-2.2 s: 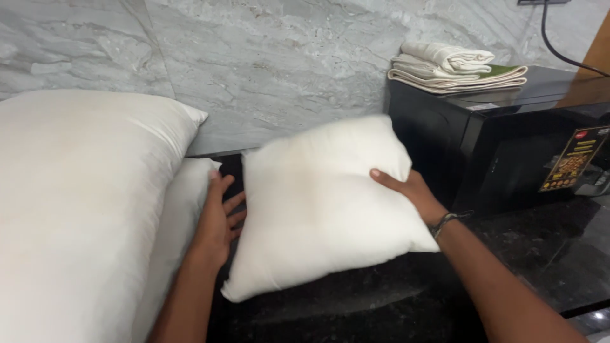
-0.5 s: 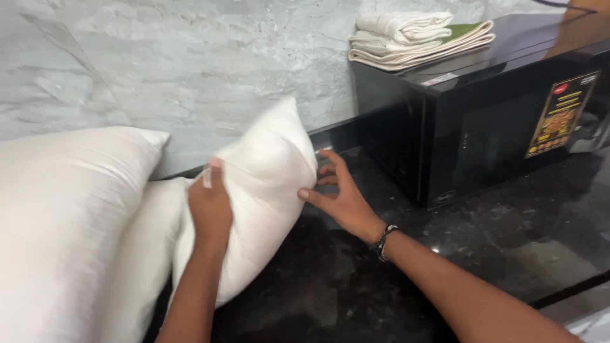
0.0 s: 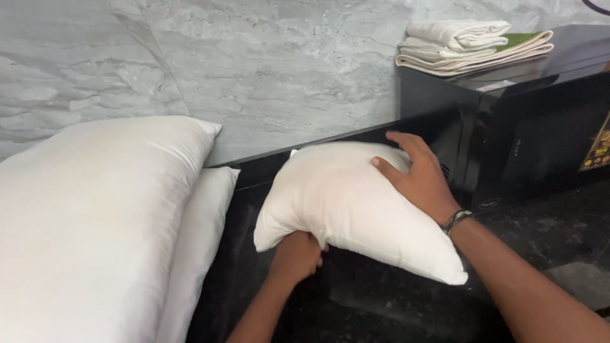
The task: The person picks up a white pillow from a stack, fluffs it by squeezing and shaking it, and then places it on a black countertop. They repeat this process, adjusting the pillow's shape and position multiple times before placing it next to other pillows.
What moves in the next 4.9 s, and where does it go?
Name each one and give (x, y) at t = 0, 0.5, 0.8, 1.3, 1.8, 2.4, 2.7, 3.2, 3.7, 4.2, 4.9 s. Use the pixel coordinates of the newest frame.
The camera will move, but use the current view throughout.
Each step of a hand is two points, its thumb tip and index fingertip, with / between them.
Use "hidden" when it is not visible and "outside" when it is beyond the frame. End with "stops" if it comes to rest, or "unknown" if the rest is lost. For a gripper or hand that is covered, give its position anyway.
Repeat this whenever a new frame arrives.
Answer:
small white pillow: (348, 202) (332, 216) (338, 206) (326, 193) (327, 175) (325, 181) (348, 167) (395, 188) (394, 193) (385, 203) (379, 204)
left hand: (320, 234)/(316, 249) (340, 231)/(329, 203) (350, 223)/(328, 186) (328, 175)/(327, 172) (318, 146)/(315, 145) (324, 153)/(318, 166) (353, 194)/(346, 202) (347, 203)/(304, 174) (255, 204)/(258, 185) (258, 200)/(268, 184) (261, 200)/(268, 185)
right hand: (374, 160)/(389, 129) (343, 201)/(335, 174) (367, 173)/(372, 155) (337, 181)/(339, 166) (326, 140)/(337, 148) (326, 156)/(339, 166) (364, 190)/(365, 188) (453, 168)/(463, 201) (425, 176)/(434, 192) (412, 170)/(427, 196) (413, 169)/(425, 192)

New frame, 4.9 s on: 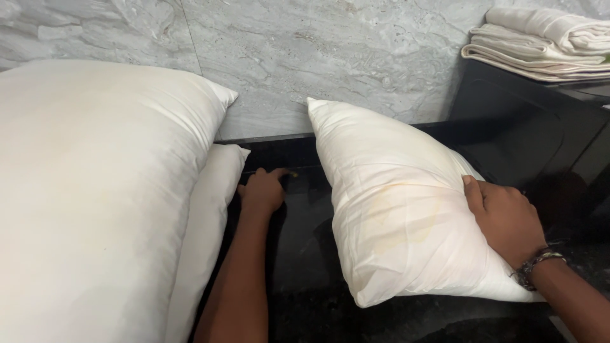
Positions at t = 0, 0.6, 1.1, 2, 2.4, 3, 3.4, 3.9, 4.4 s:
small white pillow: (402, 208) (402, 208) (399, 214) (395, 217) (392, 211) (444, 261) (390, 235) stops
left hand: (276, 188)/(285, 172) (274, 181)/(285, 171) (249, 153)/(260, 143) (286, 165)/(283, 168) (302, 184)/(297, 164) (283, 170)/(286, 159) (273, 171)/(274, 163) (272, 174)/(269, 166) (273, 169)/(271, 162)
right hand: (467, 180)/(470, 205) (468, 180)/(470, 208) (465, 185)/(466, 208) (461, 179)/(462, 196) (455, 180)/(457, 192) (414, 186)/(444, 183) (314, 180)/(303, 168) (316, 193)/(295, 177) (315, 184)/(296, 173)

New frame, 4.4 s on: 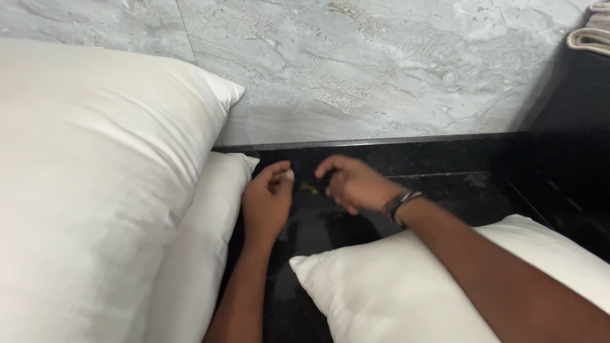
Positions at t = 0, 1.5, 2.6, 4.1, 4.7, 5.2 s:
small white pillow: (443, 291) outside outside (436, 342) (463, 333) (463, 333)
left hand: (288, 176)/(286, 165) (276, 227)/(302, 242) outside outside/(354, 263) (273, 264)/(257, 253) (499, 332)/(504, 281)
right hand: (343, 200)/(318, 182) outside outside (517, 336)/(527, 250) (582, 263)/(564, 258) (548, 272)/(516, 230)

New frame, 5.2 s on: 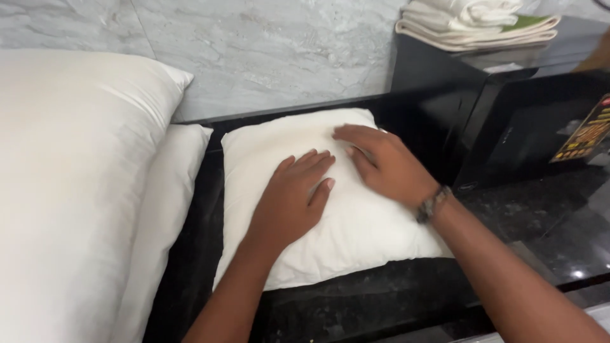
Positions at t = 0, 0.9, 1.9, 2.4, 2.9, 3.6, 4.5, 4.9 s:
small white pillow: (319, 195) (336, 163) (304, 155) (324, 218) (335, 233) (337, 210) (344, 236) (331, 243)
left hand: (329, 183)/(333, 159) (364, 244)/(343, 127) (271, 133)/(260, 104) (209, 127)/(212, 124) (212, 147)/(216, 155) (182, 111)/(193, 132) (315, 134)/(312, 102) (328, 161)/(305, 153)
right hand: (354, 151)/(340, 134) (405, 108)/(367, 104) (360, 144)/(379, 76) (400, 95)/(372, 106) (377, 112)/(369, 130) (427, 83)/(414, 92) (394, 113)/(378, 119) (401, 122)/(387, 129)

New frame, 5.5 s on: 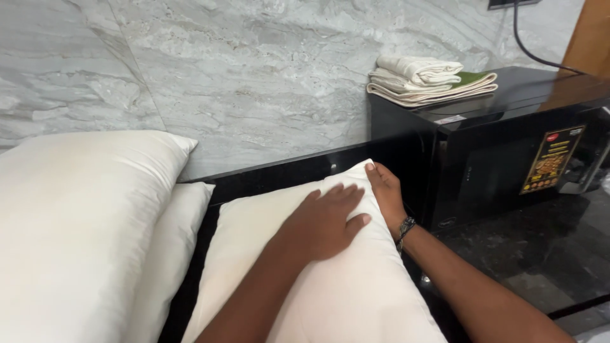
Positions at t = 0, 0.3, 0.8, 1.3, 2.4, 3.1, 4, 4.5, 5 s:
small white pillow: (305, 272) (312, 270) (301, 274) (282, 254) (278, 233) (265, 217) (257, 218) (260, 217) (267, 221)
left hand: (353, 210)/(347, 186) (258, 211)/(253, 209) (353, 336)/(337, 237) (347, 325)/(344, 237) (207, 254)/(191, 228) (220, 275)/(248, 226) (162, 295)/(162, 291) (151, 302)/(150, 299) (162, 308)/(167, 305)
right hand: (369, 165)/(357, 172) (369, 171)/(361, 176) (350, 167)/(351, 164) (327, 186)/(321, 190) (336, 198)/(344, 197) (355, 253)/(350, 237) (376, 241)/(379, 234) (382, 243)/(389, 239) (389, 250)/(398, 247)

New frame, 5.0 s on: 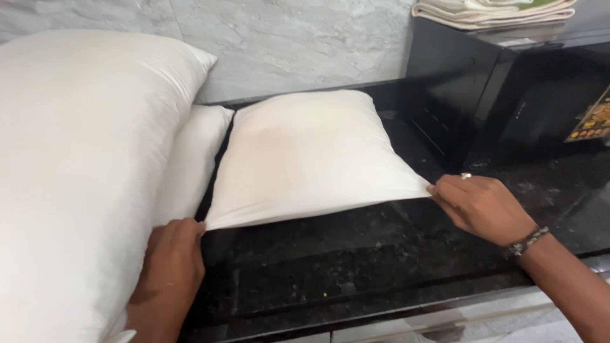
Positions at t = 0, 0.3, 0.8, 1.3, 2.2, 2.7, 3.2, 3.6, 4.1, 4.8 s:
small white pillow: (307, 157) (306, 158) (307, 159) (307, 160) (307, 160) (330, 149) (324, 141) (331, 146) (334, 143) (344, 163)
left hand: (196, 236)/(200, 233) (199, 235)/(199, 235) (210, 240)/(209, 228) (223, 247)/(215, 220) (321, 248)/(320, 200) (248, 205)/(238, 199) (239, 181)/(230, 189) (244, 176)/(232, 188) (238, 190)/(226, 198) (321, 182)/(312, 156)
right hand: (433, 197)/(444, 195) (436, 195)/(447, 195) (428, 201)/(432, 192) (427, 205)/(431, 183) (434, 259)/(445, 201) (436, 177)/(436, 161) (428, 155)/(435, 156) (426, 196)/(429, 167) (444, 183)/(454, 182) (423, 180)/(425, 156)

